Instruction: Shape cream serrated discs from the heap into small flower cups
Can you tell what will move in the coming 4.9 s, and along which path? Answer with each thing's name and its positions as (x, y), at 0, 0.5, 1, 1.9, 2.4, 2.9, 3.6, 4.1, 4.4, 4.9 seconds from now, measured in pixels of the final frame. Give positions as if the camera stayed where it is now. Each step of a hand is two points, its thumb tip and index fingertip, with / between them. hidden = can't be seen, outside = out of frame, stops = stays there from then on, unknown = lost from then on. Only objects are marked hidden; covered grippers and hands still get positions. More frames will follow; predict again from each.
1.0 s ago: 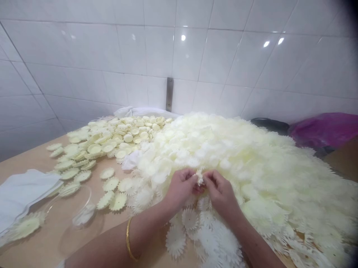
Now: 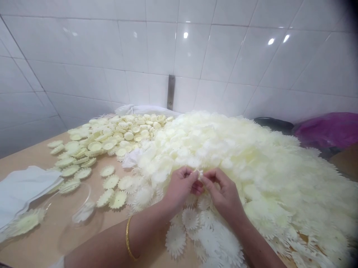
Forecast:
small stack of cream serrated discs: (200, 175) (203, 175) (198, 173) (201, 177) (201, 189) (205, 182) (199, 186) (194, 184) (203, 191) (201, 190)
left hand: (200, 171)/(197, 179) (202, 171)/(198, 179) (206, 176)/(203, 181) (207, 175)/(204, 187) (209, 181)/(212, 181) (209, 181)/(204, 185) (205, 173)/(202, 184) (199, 165)/(199, 180) (214, 191)/(212, 185) (212, 187)/(208, 194)
right hand: (206, 177)/(206, 182) (217, 174)/(215, 177) (206, 177)/(206, 181) (249, 159)/(247, 173) (220, 175)/(213, 174) (220, 172)/(213, 171) (204, 182)/(206, 193) (235, 166)/(238, 170) (229, 170)/(228, 173) (208, 181)/(207, 188)

